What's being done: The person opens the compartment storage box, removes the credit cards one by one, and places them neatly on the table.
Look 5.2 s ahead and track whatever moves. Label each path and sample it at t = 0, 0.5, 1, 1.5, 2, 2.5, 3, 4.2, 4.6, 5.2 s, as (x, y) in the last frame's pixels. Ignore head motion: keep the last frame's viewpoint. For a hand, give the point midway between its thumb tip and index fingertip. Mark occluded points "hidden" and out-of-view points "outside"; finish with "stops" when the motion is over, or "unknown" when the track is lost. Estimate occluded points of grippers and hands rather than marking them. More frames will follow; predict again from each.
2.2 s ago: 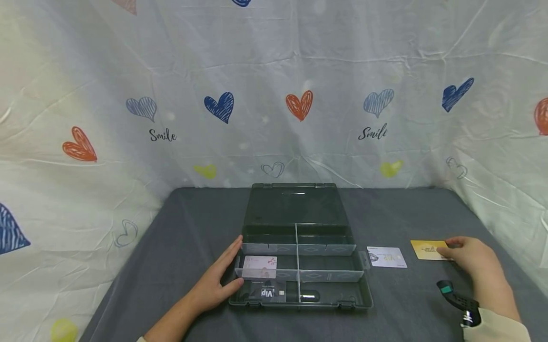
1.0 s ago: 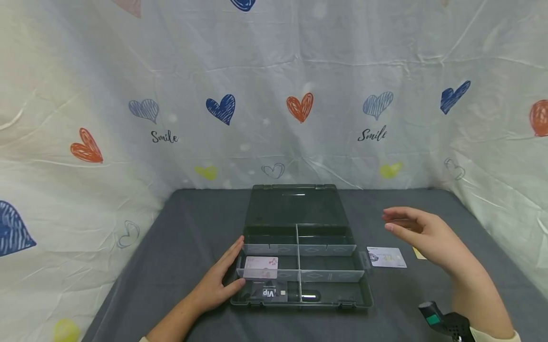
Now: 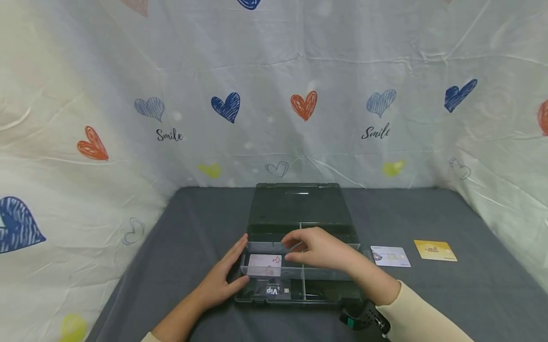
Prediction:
pale pink patterned card: (265, 265) (265, 265) (262, 264) (262, 261) (256, 258) (264, 251) (292, 251) (374, 269) (398, 275) (404, 290)
right hand: (282, 252) (275, 258) (272, 258) (269, 254) (256, 250) (271, 245) (303, 245) (385, 260) (408, 267) (413, 288)

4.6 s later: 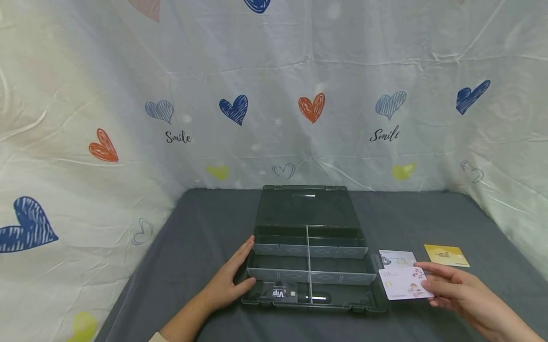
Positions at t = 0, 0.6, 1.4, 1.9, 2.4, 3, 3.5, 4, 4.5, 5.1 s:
pale pink patterned card: (407, 283) (412, 298) (409, 300) stops
right hand: (418, 274) (423, 295) (422, 299) (422, 287) (392, 272) (338, 272) (295, 279) (275, 283) (266, 296) (278, 287)

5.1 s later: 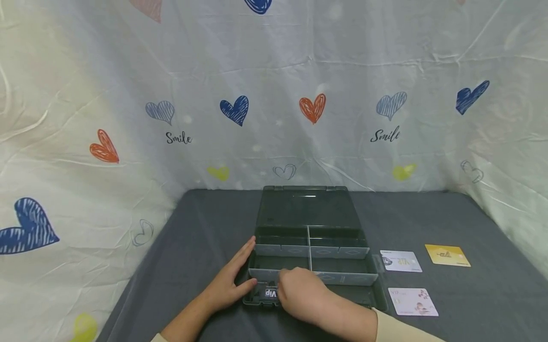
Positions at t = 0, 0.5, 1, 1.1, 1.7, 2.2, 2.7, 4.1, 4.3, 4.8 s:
black VIP card: (271, 293) (268, 292) (267, 294) (266, 294) (267, 293) (266, 293) (264, 293) (257, 290) (255, 289) (252, 288)
right hand: (279, 288) (277, 289) (274, 291) (274, 292) (281, 292) (280, 292) (279, 291) (276, 279) (270, 275) (262, 277)

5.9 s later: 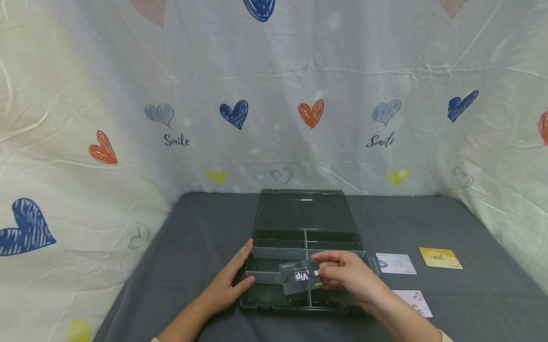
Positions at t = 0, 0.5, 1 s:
black VIP card: (301, 276) (341, 280) hidden
right hand: (312, 264) (346, 264) unknown

